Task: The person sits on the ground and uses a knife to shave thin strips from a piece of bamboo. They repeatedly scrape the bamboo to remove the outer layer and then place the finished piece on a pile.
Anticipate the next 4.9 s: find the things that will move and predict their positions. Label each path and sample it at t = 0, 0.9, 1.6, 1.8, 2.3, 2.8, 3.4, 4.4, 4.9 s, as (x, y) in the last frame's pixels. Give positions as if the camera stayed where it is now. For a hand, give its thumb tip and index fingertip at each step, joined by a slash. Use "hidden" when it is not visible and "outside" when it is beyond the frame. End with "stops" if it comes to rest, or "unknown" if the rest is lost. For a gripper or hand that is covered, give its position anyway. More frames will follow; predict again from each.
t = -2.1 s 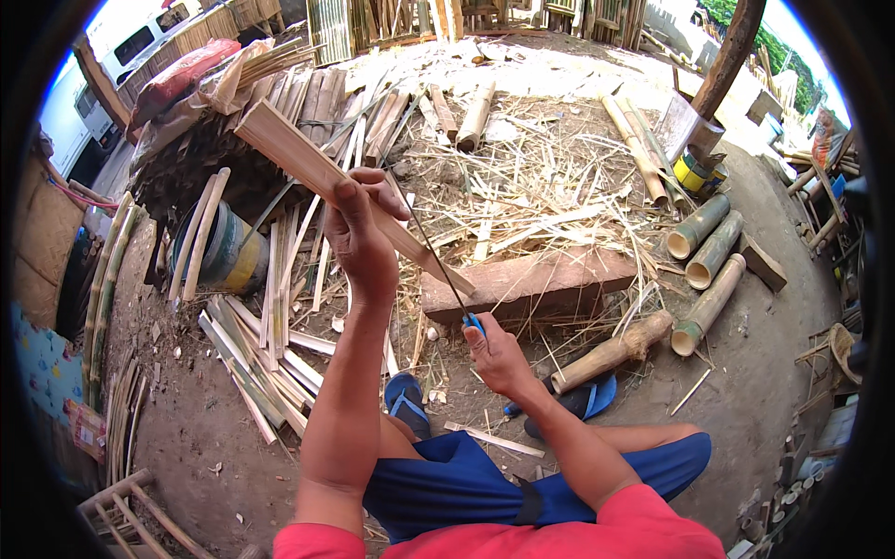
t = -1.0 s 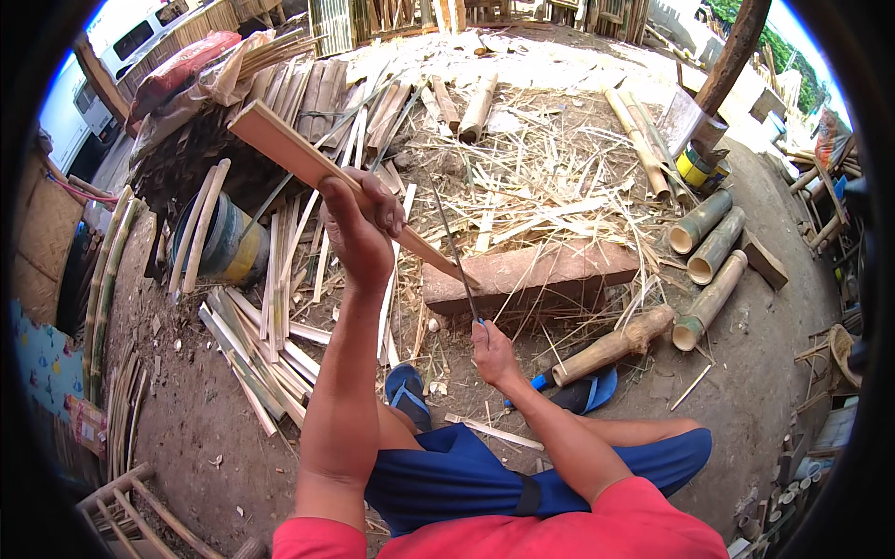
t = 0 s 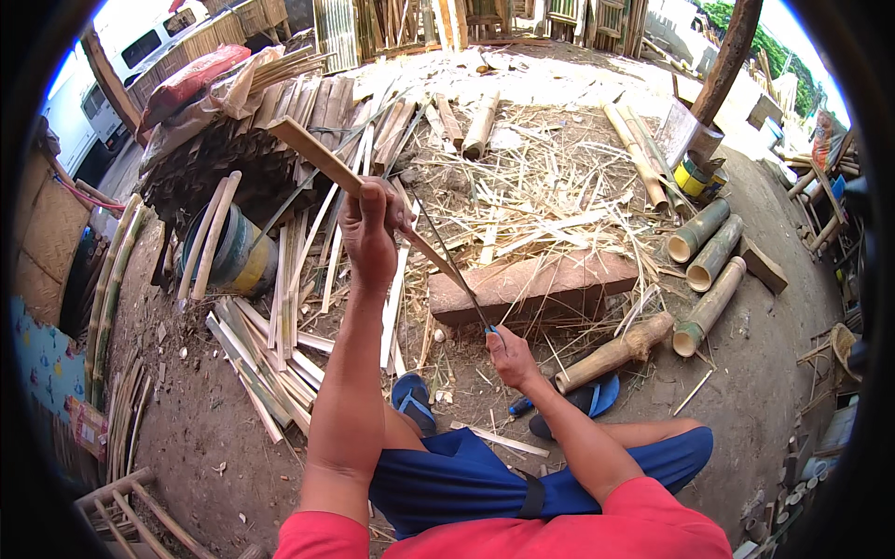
long knife with blue handle: (463, 282) (462, 278) (484, 321) (456, 309) (421, 335) (425, 328) (475, 311) (520, 298) (498, 157)
flat bamboo slat: (385, 211) (387, 209) (389, 173) (331, 201) (289, 291) stops
flat bamboo slat: (393, 303) (393, 303) (393, 303) (393, 303) (393, 303) (375, 277) (336, 218) (430, 212) (442, 240)
left hand: (365, 190)/(385, 199) (392, 178)/(395, 200) (415, 215)/(406, 206) (368, 283)/(352, 279) (301, 355)/(293, 351) (388, 353)/(380, 342) (390, 316)/(384, 302) (458, 192)/(419, 166) (408, 137)/(376, 67)
right hand: (492, 338)/(496, 351) (484, 327)/(487, 339) (498, 350)/(499, 372) (479, 345)/(481, 366) (447, 362)/(454, 380) (452, 363)/(459, 380) (495, 357)/(492, 375) (520, 366)/(529, 350) (535, 325)/(549, 283)

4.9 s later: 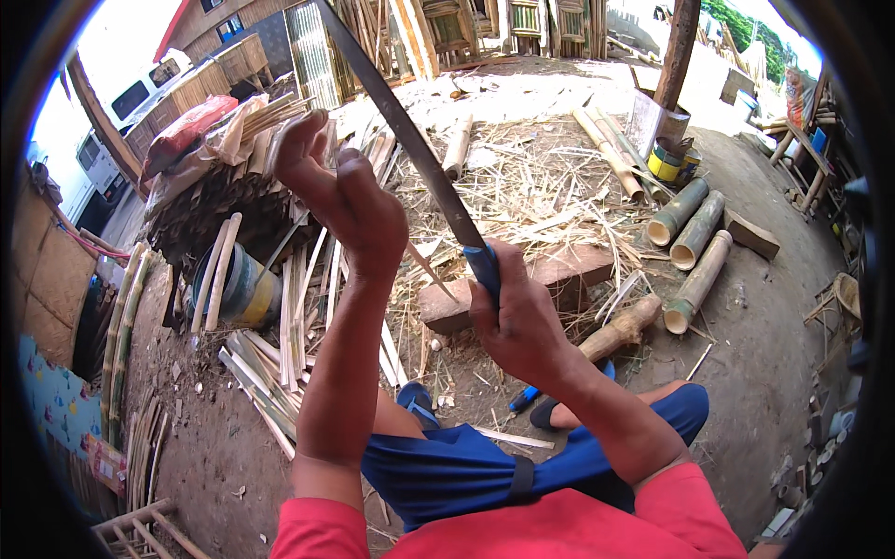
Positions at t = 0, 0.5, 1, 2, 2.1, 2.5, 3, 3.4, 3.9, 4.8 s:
long knife with blue handle: (427, 165) (438, 251) (423, 241) (431, 287) (464, 308) (530, 283) (412, 256) (419, 268) (476, 314) (428, 286)
flat bamboo slat: (392, 231) (409, 216) (399, 225) (346, 228) (348, 228) (358, 226) (368, 233) (364, 237) (341, 248) (351, 241)
left hand: (352, 159)/(326, 119) (366, 131)/(339, 88) (381, 119)/(344, 109) (311, 176)/(283, 171) (311, 173)/(282, 169) (309, 169)/(305, 157) (309, 197)/(349, 195) (303, 205)/(346, 206) (282, 219)/(309, 213) (284, 226)/(329, 218)
right hand: (478, 291)/(484, 255) (468, 291)/(481, 278) (462, 292)/(471, 280) (474, 337)/(481, 324) (492, 343)/(500, 333) (524, 330)/(530, 334) (459, 327)/(464, 335) (445, 326)/(457, 332) (493, 352)/(501, 363) (461, 330)/(469, 342)

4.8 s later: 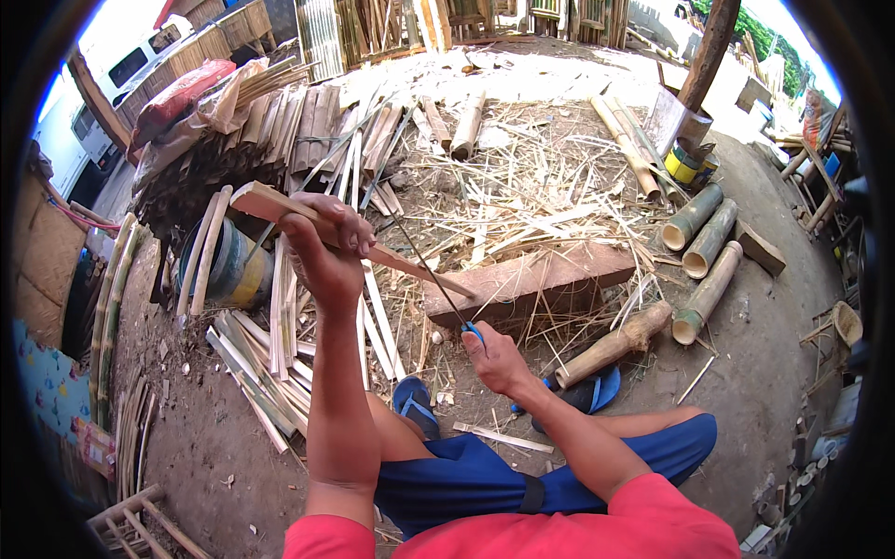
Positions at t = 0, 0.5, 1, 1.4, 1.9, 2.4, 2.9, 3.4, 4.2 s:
long knife with blue handle: (438, 282) (442, 273) (468, 298) (404, 255) (526, 302) (512, 303) (494, 300) (437, 279) (423, 268)
flat bamboo slat: (361, 247) (365, 226) (361, 227) (357, 238) (360, 218) (387, 193) (376, 223) (376, 248) (360, 240)
left hand: (273, 227)/(331, 213) (310, 198)/(330, 186) (322, 187)/(330, 180) (304, 191)/(314, 194) (391, 227)/(383, 220) (428, 221)/(413, 224) (389, 195)/(372, 182) (353, 206)/(354, 201) (344, 205)/(343, 196)
right hand: (473, 336)/(480, 347) (479, 329)/(485, 347) (487, 333)/(494, 351) (447, 323)/(454, 333) (542, 334)/(544, 351) (519, 346)/(525, 347) (507, 352)/(514, 337) (454, 335)/(463, 321) (464, 334)/(472, 322)

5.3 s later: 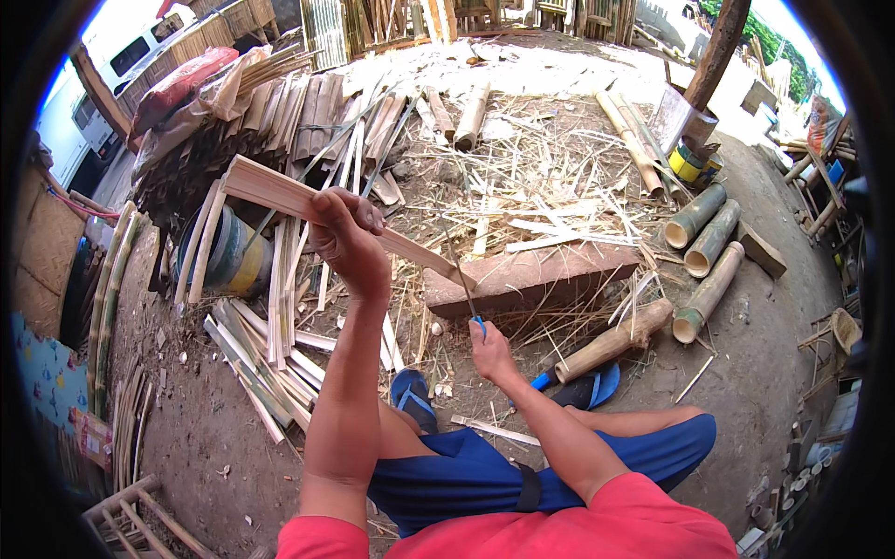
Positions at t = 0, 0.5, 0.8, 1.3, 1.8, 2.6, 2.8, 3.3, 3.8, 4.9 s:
long knife with blue handle: (464, 284) (469, 277) (443, 256) (456, 265) (435, 260) (436, 251) (482, 294) (483, 292) (479, 299) (411, 319)
flat bamboo slat: (361, 229) (368, 222) (371, 219) (381, 204) (377, 212) (370, 207) (370, 212) (373, 207) (351, 141) (281, 290)
flat bamboo slat: hidden hidden hidden hidden hidden hidden hidden hidden (345, 304) (353, 280)
left hand: (320, 195)/(356, 204) (312, 195)/(364, 203) (308, 198)/(362, 197) (365, 182)/(385, 185) (345, 184)/(370, 198) (351, 175)/(371, 194) (361, 182)/(379, 199) (392, 187)/(390, 206) (371, 218)/(362, 214) (367, 355)/(360, 350)
right hand: (474, 326)/(482, 337) (486, 325)/(494, 343) (483, 325)/(489, 340) (485, 321)/(488, 336) (472, 319)/(479, 326) (468, 307)/(474, 317) (490, 318)/(498, 335) (492, 323)/(499, 339) (495, 337)/(496, 357) (443, 355)/(452, 371)

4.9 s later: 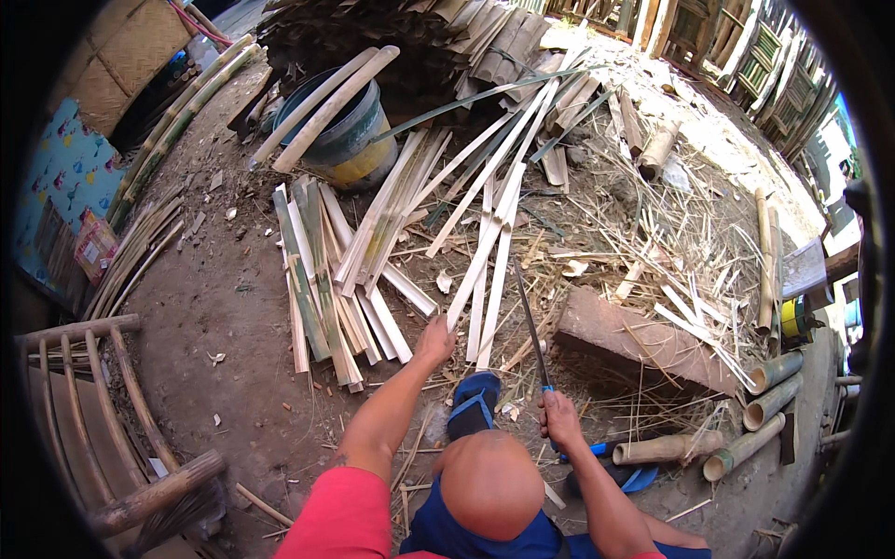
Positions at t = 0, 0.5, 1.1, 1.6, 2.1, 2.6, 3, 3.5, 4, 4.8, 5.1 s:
long knife with blue handle: (533, 331) (568, 320) (666, 356) (837, 343) hidden (695, 363) (665, 322) (606, 318) (688, 385) (647, 364) (664, 317)
flat bamboo slat: (485, 246) (481, 218) (797, 339) hidden hidden hidden hidden (816, 424) (820, 411) hidden hidden
left hand: (453, 332)/(446, 320) (459, 336)/(455, 317) (743, 165)/(736, 101) unknown
right hand: (548, 390)/(542, 407) (575, 392)/(563, 407) (630, 430)/(635, 422) (742, 490)/(764, 462) (779, 450)/(790, 433) (683, 414)/(694, 406) (654, 396)/(666, 387) (603, 405)/(615, 395) (652, 417)/(656, 420) (628, 430)/(618, 435) (642, 428)/(635, 422)

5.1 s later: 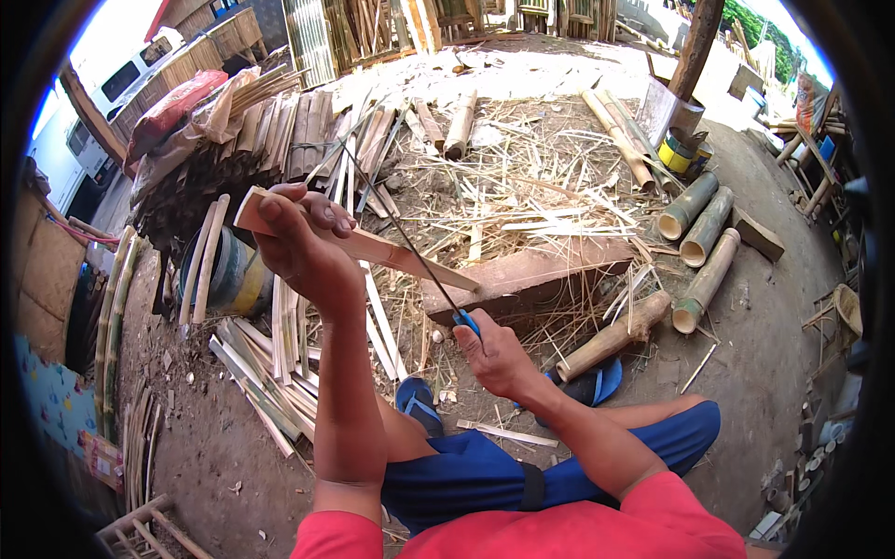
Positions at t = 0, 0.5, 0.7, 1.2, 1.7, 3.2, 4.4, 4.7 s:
long knife with blue handle: (418, 256) (488, 303) (480, 300) (386, 261) (455, 281) (483, 298) (439, 261) (437, 268)
flat bamboo slat: (361, 246) (352, 251) (354, 248) (352, 251) (355, 230) (362, 213) (372, 225) (369, 239)
left hand: (261, 202)/(298, 197) (238, 219)/(283, 206) (252, 205)/(286, 196) (240, 210)/(266, 199) (262, 210)/(301, 173) (383, 210)/(385, 210) (367, 190)/(369, 183) (354, 200)/(354, 194)
right hand: (465, 336)/(474, 336) (498, 331)/(510, 343) (487, 323)/(498, 330) (433, 330)/(447, 330) (482, 328)/(492, 342) (498, 333)/(505, 351) (476, 339)/(481, 319) (461, 332)/(471, 318)

